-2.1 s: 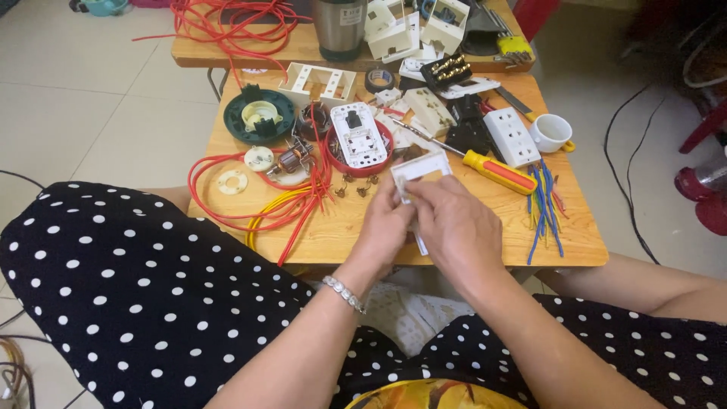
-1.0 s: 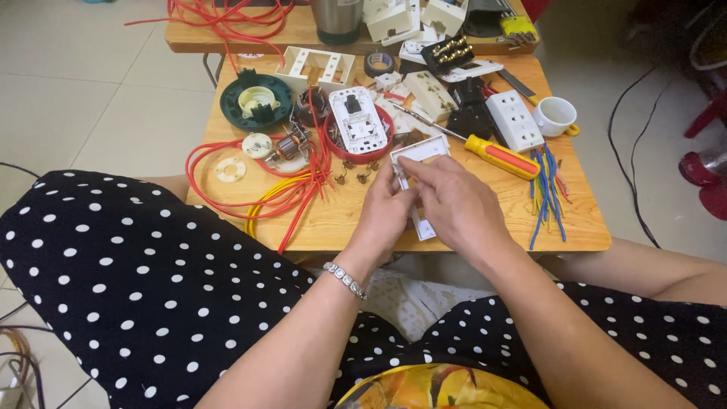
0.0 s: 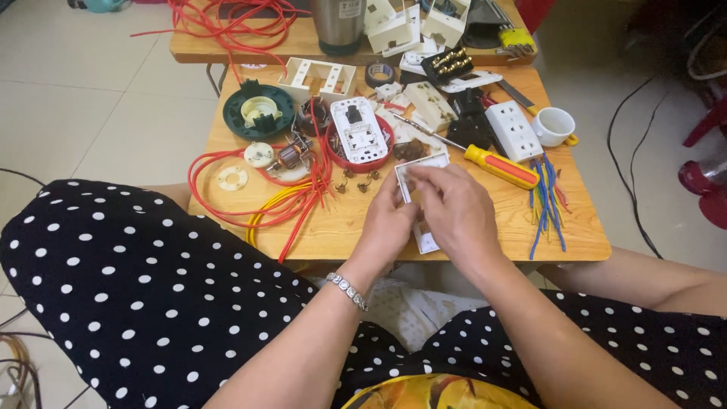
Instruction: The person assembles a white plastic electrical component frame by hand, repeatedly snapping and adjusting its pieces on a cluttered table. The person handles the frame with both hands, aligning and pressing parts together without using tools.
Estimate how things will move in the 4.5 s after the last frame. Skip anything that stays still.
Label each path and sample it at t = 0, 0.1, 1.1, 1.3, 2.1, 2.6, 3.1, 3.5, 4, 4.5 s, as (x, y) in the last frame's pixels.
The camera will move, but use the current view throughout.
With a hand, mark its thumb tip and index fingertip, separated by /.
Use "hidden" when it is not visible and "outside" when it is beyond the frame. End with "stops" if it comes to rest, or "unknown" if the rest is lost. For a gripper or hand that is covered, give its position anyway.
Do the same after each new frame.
white plastic faceplate frame: (425, 195) (424, 199) (422, 190) (424, 180) (405, 188) (396, 187) (403, 181) (403, 182) (405, 178) (392, 175)
small whitish cleaning wad: (405, 168) (404, 166) hidden hidden hidden hidden hidden hidden hidden (435, 159)
left hand: (412, 215)/(400, 163) (412, 214)/(400, 164) (412, 204)/(402, 166) (412, 203)/(401, 158) (360, 161)/(381, 147) (350, 161)/(371, 152) (359, 158)/(378, 145) (360, 153)/(380, 142) (365, 156)/(387, 142) (332, 155)/(351, 136)
right hand: (424, 185)/(408, 173) (425, 183)/(409, 171) (420, 200)/(402, 190) (419, 197)/(403, 184) (398, 211)/(380, 202) (404, 219)/(385, 217) (402, 211)/(384, 206) (407, 216)/(386, 212) (408, 207)/(383, 199) (457, 187)/(441, 169)

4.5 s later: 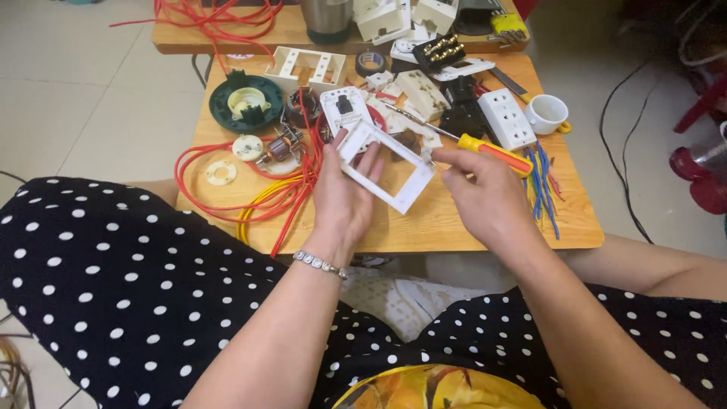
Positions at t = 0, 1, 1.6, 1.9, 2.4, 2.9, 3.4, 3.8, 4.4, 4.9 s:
white plastic faceplate frame: (385, 167) (411, 177) (420, 177) (418, 181) (427, 174) (416, 169) stops
small whitish cleaning wad: (428, 150) (412, 155) (401, 168) (396, 169) (388, 171) (380, 173) (383, 172) (386, 171) (381, 171) (378, 171)
left hand: (324, 146)/(343, 127) (386, 158)/(398, 148) (383, 152)/(405, 146) (384, 154)/(406, 147) (375, 153)/(405, 147) (355, 152)/(386, 142) (358, 152)/(388, 141) (367, 153)/(399, 142) (363, 154)/(396, 144) (356, 155)/(386, 142)
right hand: (451, 178)/(435, 159) (448, 171)/(420, 162) (424, 190)/(405, 169) (429, 187)/(409, 168) (415, 189)/(396, 174) (412, 196)/(393, 183) (400, 196)/(385, 187) (405, 179)/(392, 163) (401, 190)/(385, 184) (403, 194)/(390, 183)

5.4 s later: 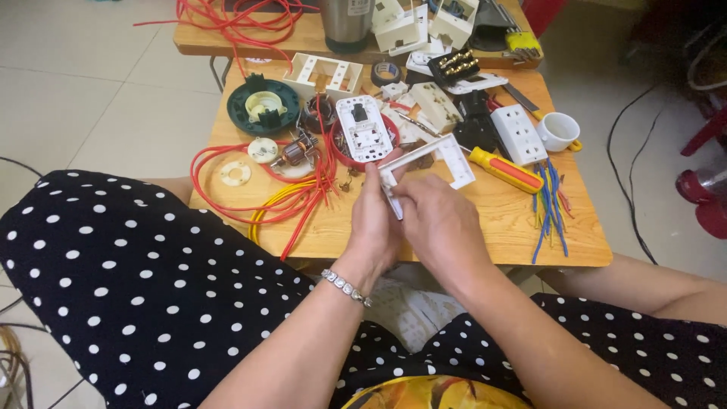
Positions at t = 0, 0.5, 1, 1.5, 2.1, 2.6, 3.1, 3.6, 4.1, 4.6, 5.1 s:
white plastic faceplate frame: (425, 173) (423, 168) (427, 171) (425, 166) (410, 172) (437, 181) (435, 197) (430, 200) (433, 203) (430, 199) (423, 196)
thin orange tester screwdriver: hidden hidden hidden hidden (475, 179) (508, 202) stops
small whitish cleaning wad: (388, 178) (388, 178) (393, 175) hidden hidden hidden (477, 177) (461, 189) hidden hidden hidden
left hand: (367, 163)/(394, 149) (360, 150)/(394, 153) (368, 154)/(402, 154) (400, 153)/(396, 142) (380, 165)/(376, 145) (372, 167)/(403, 160) (432, 242)/(454, 202) (427, 243)/(391, 198) (420, 242)/(394, 197) (417, 241)/(388, 192) (415, 238)/(384, 192)
right hand: (404, 199)/(393, 196) (414, 191)/(400, 178) (413, 180)/(399, 173) (416, 185)/(406, 180) (484, 182)/(475, 173) (397, 203)/(396, 189) (478, 180)/(478, 176) (462, 196)/(462, 188) (466, 203)/(466, 201) (415, 229)/(413, 229) (411, 228)/(412, 226)

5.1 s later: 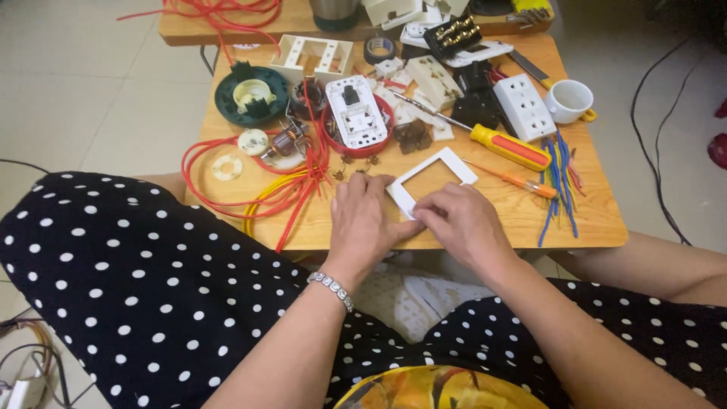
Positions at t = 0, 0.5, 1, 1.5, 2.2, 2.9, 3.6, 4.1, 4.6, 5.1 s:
white plastic faceplate frame: (432, 182) (435, 184) (435, 185) (426, 196) (429, 191) (437, 218) (440, 220) (436, 220) (431, 215) (438, 212)
left hand: (424, 226)/(391, 180) (425, 227)/(392, 183) (425, 227)/(388, 185) (424, 228)/(388, 191) (424, 231)/(387, 194) (447, 230)/(400, 173) (434, 222)/(397, 175) (433, 218)/(401, 177) (426, 216)/(401, 178) (434, 216)/(399, 178)
right hand: (420, 216)/(421, 213) (420, 216)/(420, 214) (420, 217)/(421, 218) (410, 180)/(411, 180) (437, 162)/(437, 160) (417, 185)/(411, 174) (442, 178)/(443, 176) (424, 186)/(425, 182) (418, 188)/(420, 185) (442, 175)/(443, 171)

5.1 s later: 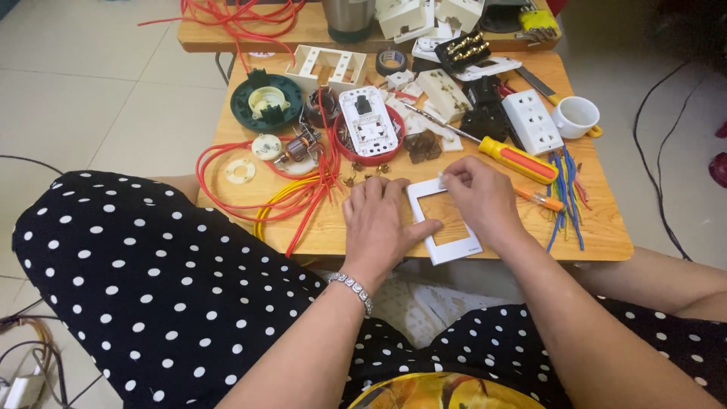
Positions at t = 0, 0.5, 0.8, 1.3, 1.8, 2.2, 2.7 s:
right hand: (447, 183)/(447, 179) (446, 180)/(448, 180) (423, 184)/(425, 183) (414, 196)/(415, 193) (414, 194)/(417, 190) (454, 178)/(457, 175) (455, 195)/(457, 192)

